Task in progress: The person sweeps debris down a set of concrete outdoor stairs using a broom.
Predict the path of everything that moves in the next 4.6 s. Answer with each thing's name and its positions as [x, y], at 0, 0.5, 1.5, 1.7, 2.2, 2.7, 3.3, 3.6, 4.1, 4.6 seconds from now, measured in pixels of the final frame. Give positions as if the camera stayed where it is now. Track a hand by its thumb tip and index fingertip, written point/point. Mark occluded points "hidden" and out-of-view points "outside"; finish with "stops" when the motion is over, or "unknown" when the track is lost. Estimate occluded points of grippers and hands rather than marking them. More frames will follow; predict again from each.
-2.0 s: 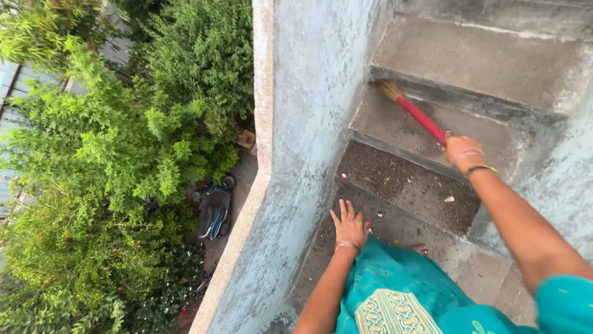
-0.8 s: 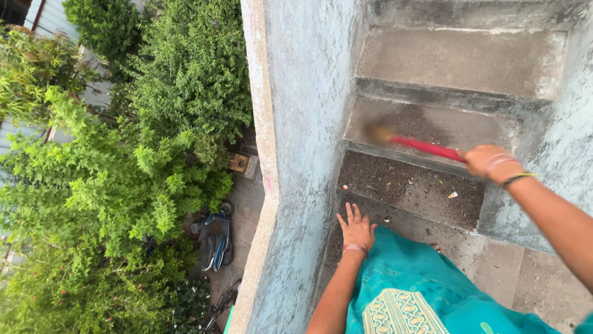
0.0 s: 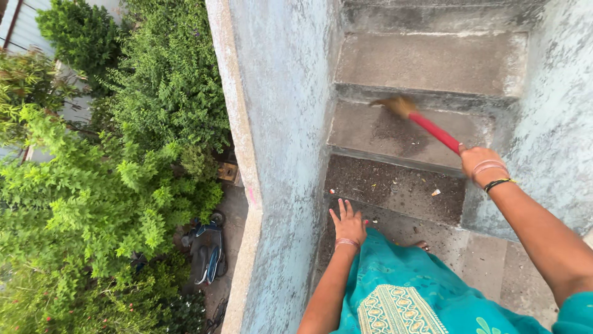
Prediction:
grass broom with red handle: [424, 123] [421, 139] [437, 137] [434, 169] [434, 147] [442, 250] [390, 241] [367, 235] [381, 227] [294, 189]
left hand: [366, 221]/[358, 214] [368, 219]/[360, 212] [373, 221]/[365, 212] [373, 222]/[365, 212] [369, 223]/[362, 213] [360, 230]/[352, 223] [342, 239]/[336, 215] [328, 237]/[325, 210] [276, 199]/[276, 180] [256, 215]/[254, 195]
right hand: [463, 158]/[458, 146] [464, 168]/[460, 158] [472, 162]/[474, 163] [483, 196]/[480, 195] [477, 184]/[468, 171] [496, 287]/[487, 266] [388, 321]/[414, 299] [372, 312]/[374, 316] [371, 281]/[373, 290] [300, 227]/[306, 230]

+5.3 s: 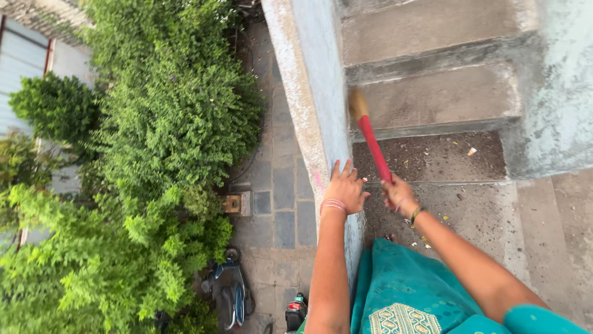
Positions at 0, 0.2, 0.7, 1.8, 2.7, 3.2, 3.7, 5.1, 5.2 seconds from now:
grass broom with red handle: [371, 141] [391, 139] [376, 131] [395, 134] [449, 161] [438, 171] [420, 157] [426, 149] [404, 142]
left hand: [367, 196]/[358, 181] [366, 198]/[358, 181] [365, 199]/[357, 182] [364, 197]/[357, 183] [363, 193]/[355, 179] [363, 191]/[354, 178] [360, 190]/[352, 177] [360, 180]/[352, 162] [373, 175]/[361, 151]
right hand: [383, 181]/[383, 176] [387, 174]/[388, 172] [379, 167]/[380, 163] [401, 177]/[407, 169] [432, 192]/[433, 193] [428, 207]/[427, 206] [427, 201]/[426, 203] [431, 199]/[437, 192] [420, 186]/[424, 174]

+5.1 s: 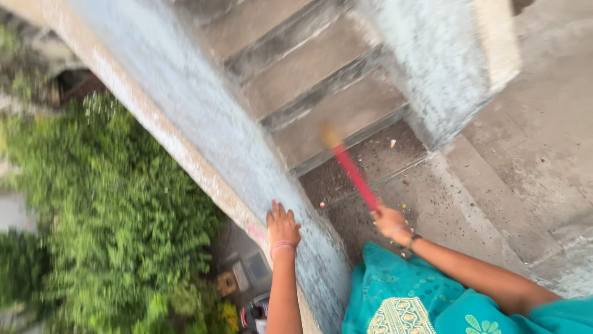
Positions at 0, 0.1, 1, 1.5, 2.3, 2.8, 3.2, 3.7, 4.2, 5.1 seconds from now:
grass broom with red handle: [350, 171] [329, 172] [334, 156] [314, 166] [374, 125] [374, 128] [377, 130] [392, 155] [397, 166] [357, 162]
left hand: [302, 221]/[289, 208] [310, 213]/[293, 195] [362, 178]/[343, 161] [354, 172]/[343, 152] [349, 165]/[344, 145] [350, 161]/[343, 142] [349, 161]/[343, 143] [346, 162]/[342, 143] [345, 162]/[344, 143] [333, 169]/[333, 147]
right hand: [372, 211]/[376, 202] [358, 204]/[358, 192] [364, 175]/[363, 171] [351, 191]/[349, 187] [381, 158]/[384, 158] [374, 150]/[373, 152] [373, 150]/[370, 154] [390, 181]/[388, 184] [391, 204]/[395, 207] [374, 208]/[376, 196]

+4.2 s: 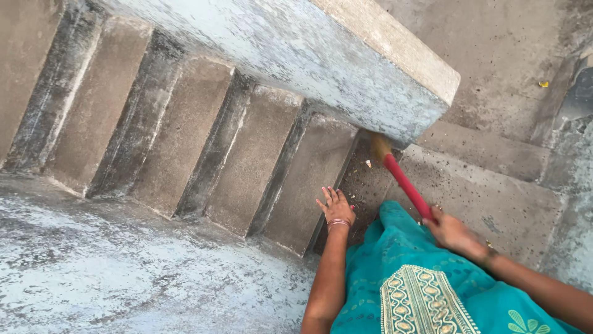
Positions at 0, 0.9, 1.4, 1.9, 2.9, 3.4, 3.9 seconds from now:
grass broom with red handle: [401, 179] [365, 203] [398, 185] [335, 193] [349, 152] [365, 156] [368, 161]
left hand: [351, 207]/[336, 189] [344, 219]/[328, 198] [347, 217]/[329, 196] [347, 219]/[326, 194] [342, 213]/[325, 190] stops
right hand: [426, 221]/[429, 218] [418, 240]/[408, 224] [435, 224]/[432, 211] [377, 203]/[368, 194] [366, 175]/[364, 178] [382, 181]/[379, 184] [414, 198]/[411, 180]

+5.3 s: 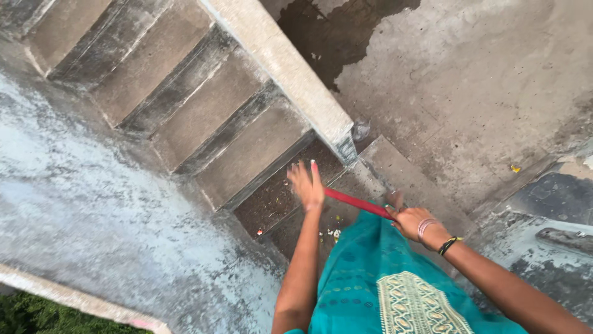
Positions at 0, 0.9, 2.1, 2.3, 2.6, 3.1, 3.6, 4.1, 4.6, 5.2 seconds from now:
grass broom with red handle: [350, 200] [353, 216] [368, 204] [373, 207] [370, 223] [349, 218] [344, 223] [361, 216] [359, 216] [369, 234]
left hand: [315, 165]/[298, 161] [337, 135]/[296, 152] [423, 282]/[398, 302] [433, 294]/[405, 310] [417, 307]/[387, 318] [412, 321]/[383, 330] [404, 320]/[377, 331] [404, 315]/[377, 325] stops
right hand: [395, 226]/[388, 208] [407, 197]/[388, 184] [403, 221]/[400, 209] [407, 217]/[402, 207] [404, 229]/[397, 218] [394, 226]/[379, 207] [387, 229]/[370, 213] [395, 225]/[387, 209] [396, 232]/[390, 218] [408, 248]/[398, 233]

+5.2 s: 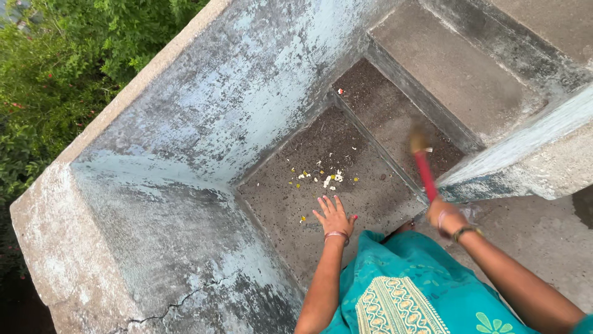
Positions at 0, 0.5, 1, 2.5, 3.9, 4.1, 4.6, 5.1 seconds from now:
grass broom with red handle: [423, 168] [404, 142] [388, 128] [365, 113] [346, 150] [378, 133] [356, 169] [363, 187]
left hand: [356, 217]/[334, 195] [329, 214]/[308, 192] [318, 218]/[298, 197] [307, 215]/[286, 196] stops
right hand: [425, 209]/[432, 197] [400, 175]/[410, 169] [395, 169]/[405, 154] [384, 159]/[389, 139] [372, 187]/[376, 170] [389, 183]/[396, 174] [379, 217]/[384, 199] [378, 231]/[385, 234]

